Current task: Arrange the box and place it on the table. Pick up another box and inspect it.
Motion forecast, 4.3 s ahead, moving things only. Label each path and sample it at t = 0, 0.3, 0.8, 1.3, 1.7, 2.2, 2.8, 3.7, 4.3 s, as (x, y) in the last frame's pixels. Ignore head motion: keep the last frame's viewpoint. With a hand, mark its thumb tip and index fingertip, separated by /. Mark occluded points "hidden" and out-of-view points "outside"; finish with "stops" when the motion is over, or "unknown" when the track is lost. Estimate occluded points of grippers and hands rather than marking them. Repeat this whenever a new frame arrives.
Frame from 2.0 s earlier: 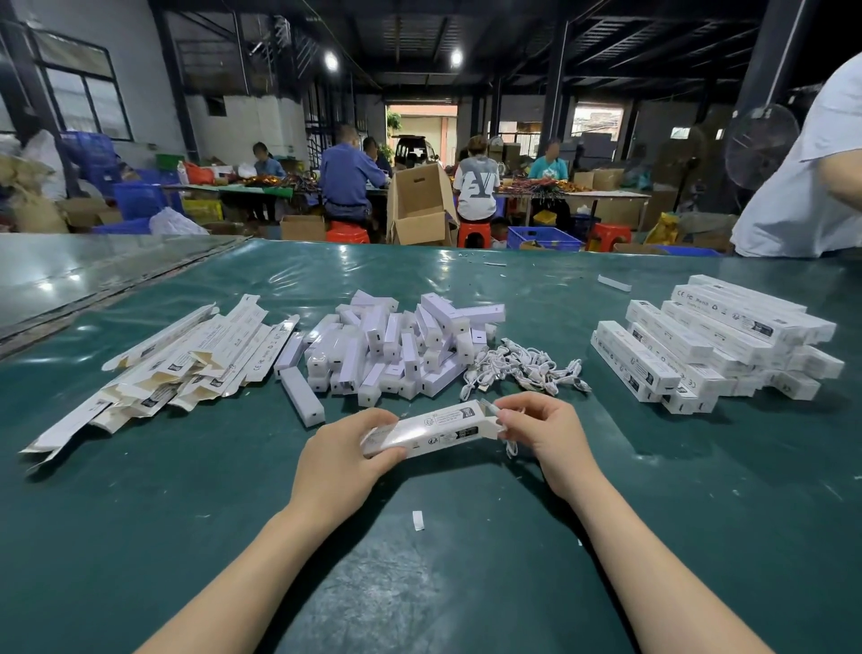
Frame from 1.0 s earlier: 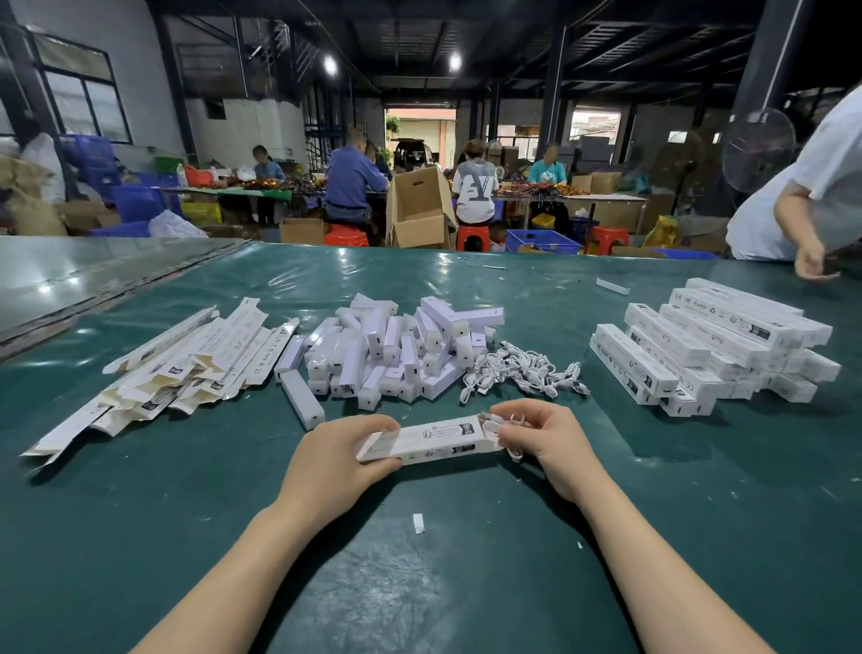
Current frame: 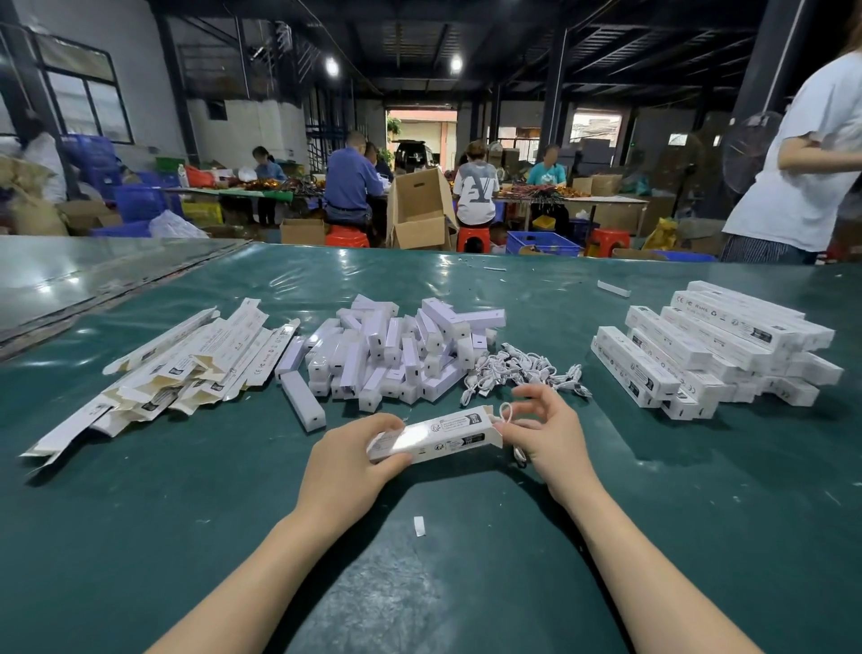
coiled white USB cable: (513, 434) (514, 432) (520, 458) (524, 465) (521, 474) (518, 428) (513, 422) hidden hidden
right hand: (490, 424)/(506, 398) (493, 425)/(502, 406) (493, 441)/(493, 424) (498, 432)/(509, 419) (498, 437)/(491, 418) (495, 423)/(482, 407) (501, 417)/(485, 404) (490, 410)/(495, 407) (493, 404)/(490, 409)

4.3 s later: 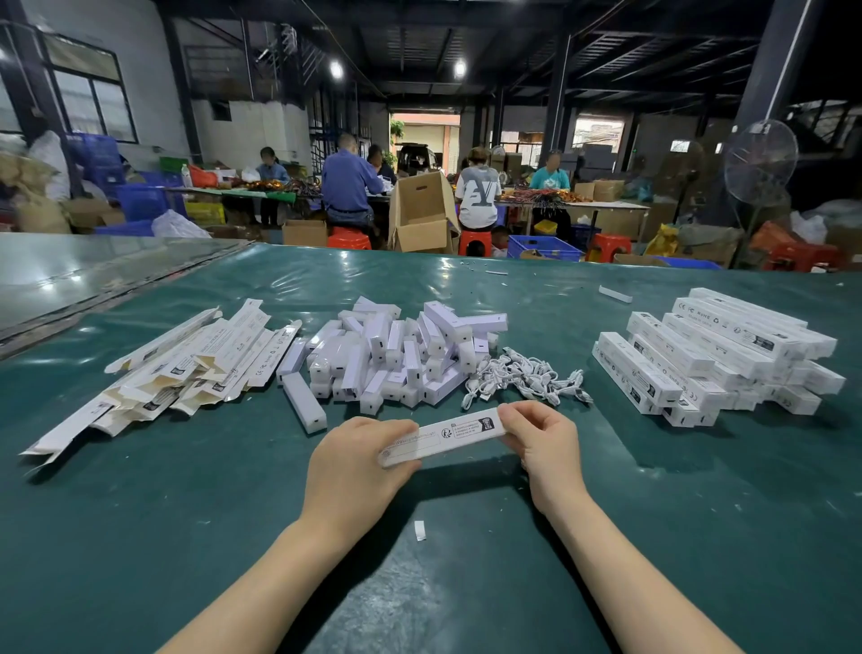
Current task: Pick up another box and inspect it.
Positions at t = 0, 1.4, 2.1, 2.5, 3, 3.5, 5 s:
white printed lamp box: (439, 437) (429, 427) (422, 442) (466, 381) (669, 345) (649, 348) (649, 348)
left hand: (415, 462)/(420, 427) (412, 429)/(418, 390) (321, 397)/(352, 383) (290, 393)/(314, 388) (318, 391)/(338, 388) (342, 397)/(354, 397) (266, 404)/(253, 401)
right hand: (495, 409)/(491, 414) (487, 419)/(477, 400) (477, 431)/(476, 386) (508, 413)/(522, 391) (682, 391)/(701, 368) (537, 419)/(536, 401) (521, 435)/(506, 431)

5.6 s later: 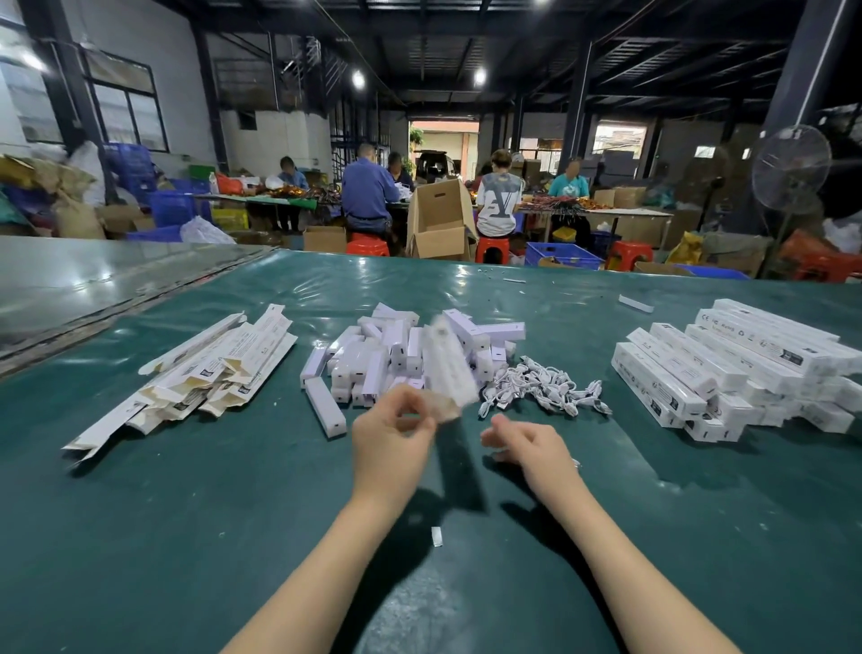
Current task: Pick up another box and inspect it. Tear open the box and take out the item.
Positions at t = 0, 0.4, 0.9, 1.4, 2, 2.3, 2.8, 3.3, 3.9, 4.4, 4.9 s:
white printed lamp box: (448, 364) (540, 404) (540, 411) (541, 417) (538, 419) (539, 410) (548, 408) (545, 410) (554, 425) (571, 420) (566, 422)
left hand: (430, 415)/(430, 412) (478, 457)/(487, 459) (457, 433)/(439, 416) (444, 439)/(437, 418) (453, 452)/(438, 438) (472, 455)/(454, 443) (492, 479)/(473, 472) (450, 433)/(448, 432) (440, 418)/(451, 412) (468, 462)/(472, 374) (489, 481)/(489, 384)
right hand: (488, 416)/(478, 442) (512, 402)/(492, 409) (500, 424)/(501, 418) (499, 447)/(492, 408) (495, 454)/(487, 413) (502, 438)/(491, 419) (506, 422)/(503, 420) (513, 423)/(488, 409) (505, 435)/(491, 398) (562, 442)/(523, 412) (551, 445)/(524, 427)

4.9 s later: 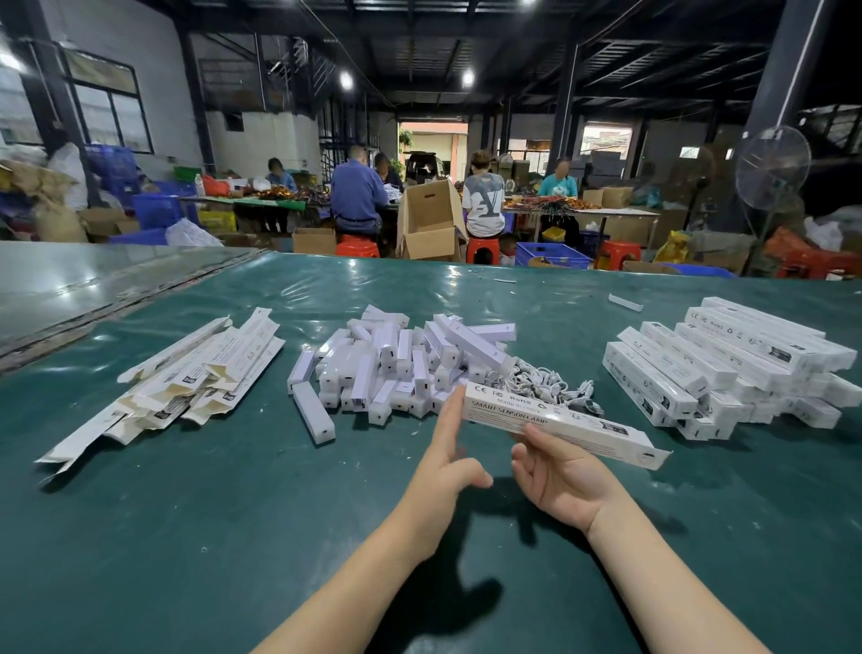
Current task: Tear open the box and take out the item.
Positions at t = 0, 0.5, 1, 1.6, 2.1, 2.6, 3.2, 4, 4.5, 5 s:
white printed lamp box: (558, 425) (543, 398) (495, 423) (489, 440) (490, 443) (492, 431) (490, 443) (493, 446) (492, 441) (422, 408)
white bar lamp: (312, 411) (312, 411) (318, 411) (337, 391) (369, 399) (360, 393) (377, 425) (402, 424) hidden hidden
left hand: (481, 486)/(480, 387) (443, 458)/(447, 426) (347, 433)/(335, 432) (358, 404)/(354, 379) (386, 393)/(383, 391) (361, 404)/(383, 375) (408, 416)/(376, 410) (393, 421)/(399, 387) (428, 412)/(424, 396) (425, 403)/(423, 384)
right hand: (543, 448)/(516, 430) (499, 422)/(503, 419) (478, 434)/(508, 428) (476, 446)/(511, 451) (466, 451)/(497, 443) (471, 438)/(491, 430) (466, 453)/(490, 445) (466, 457)/(491, 441) (464, 445)/(487, 432) (453, 448)/(452, 407)

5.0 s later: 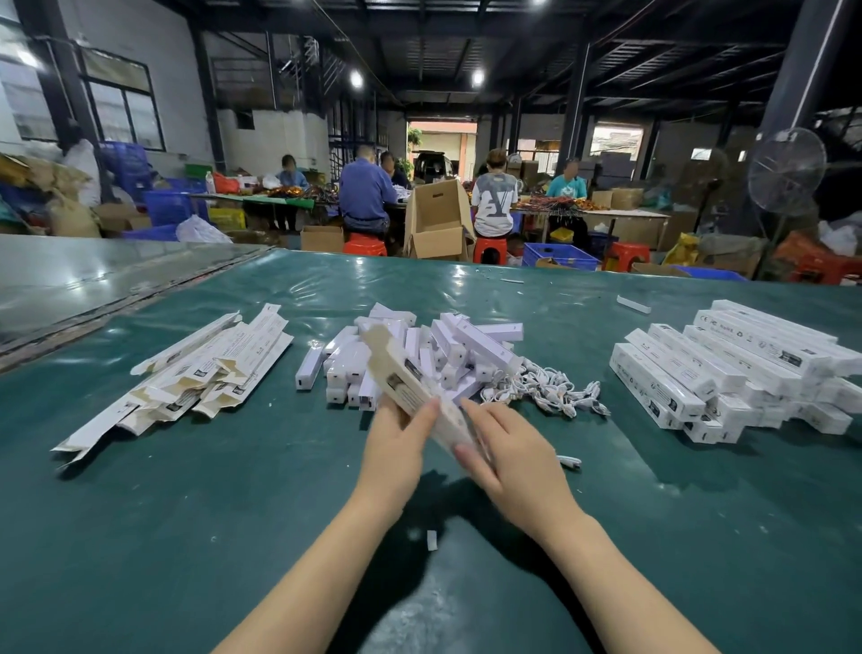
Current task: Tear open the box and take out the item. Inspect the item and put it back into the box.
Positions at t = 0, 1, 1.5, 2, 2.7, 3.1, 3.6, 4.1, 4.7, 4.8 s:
white printed lamp box: (428, 405) (378, 486) (377, 486) (377, 487) (376, 487) (375, 486) (374, 480) stops
coiled white USB cable: (568, 461) (491, 444) (487, 438) (482, 448) (485, 449) (478, 463) (476, 468) (472, 465) hidden hidden
left hand: (431, 399)/(430, 380) (445, 460)/(481, 444) (438, 471)/(478, 466) (438, 471)/(474, 463) (441, 474)/(475, 466) (441, 468)/(465, 450) (446, 468)/(461, 448) (442, 475)/(450, 445) (444, 473)/(458, 446) (444, 473)/(458, 443)
right hand: (458, 444)/(457, 404) (495, 438)/(504, 425) (484, 447)/(496, 419) (490, 465)/(485, 444) (471, 457)/(473, 456) (484, 458)/(457, 456) (475, 465)/(481, 452) (469, 483)/(465, 461) (463, 473)/(463, 467) (468, 475)/(460, 462)

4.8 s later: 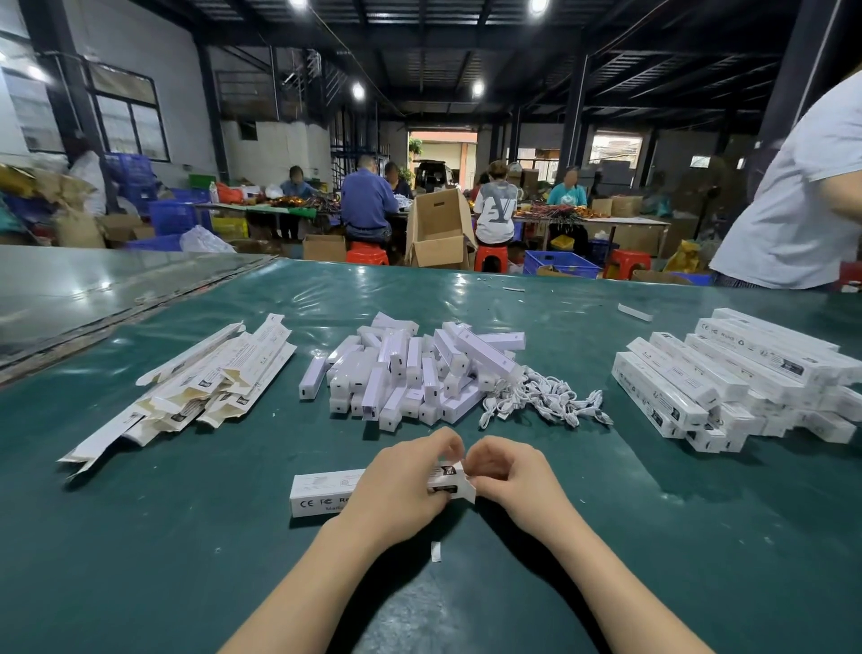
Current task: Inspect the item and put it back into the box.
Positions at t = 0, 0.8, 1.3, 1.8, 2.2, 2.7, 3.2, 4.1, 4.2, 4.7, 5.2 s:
white printed lamp box: (379, 488) (379, 487) (378, 487) (376, 488) (374, 487) (374, 487) (369, 491) (380, 473) (380, 474) (408, 463) (421, 466)
left hand: (448, 484)/(462, 454) (459, 481)/(465, 443) (462, 480)/(472, 450) (461, 478)/(468, 455) (457, 470)/(464, 450) (455, 474)/(467, 453) (467, 478)/(462, 459) (473, 470)/(469, 399) (472, 474)/(468, 400) (497, 481)/(498, 417) (507, 481)/(511, 411)
right hand: (471, 486)/(464, 473) (462, 491)/(456, 452) (468, 474)/(465, 470) (469, 473)/(463, 478) (460, 478)/(461, 472) (462, 466)/(453, 467) (473, 477)/(460, 463) (460, 463)/(445, 461) (458, 463)/(446, 458) (483, 473)/(461, 447) (492, 457)/(443, 438)

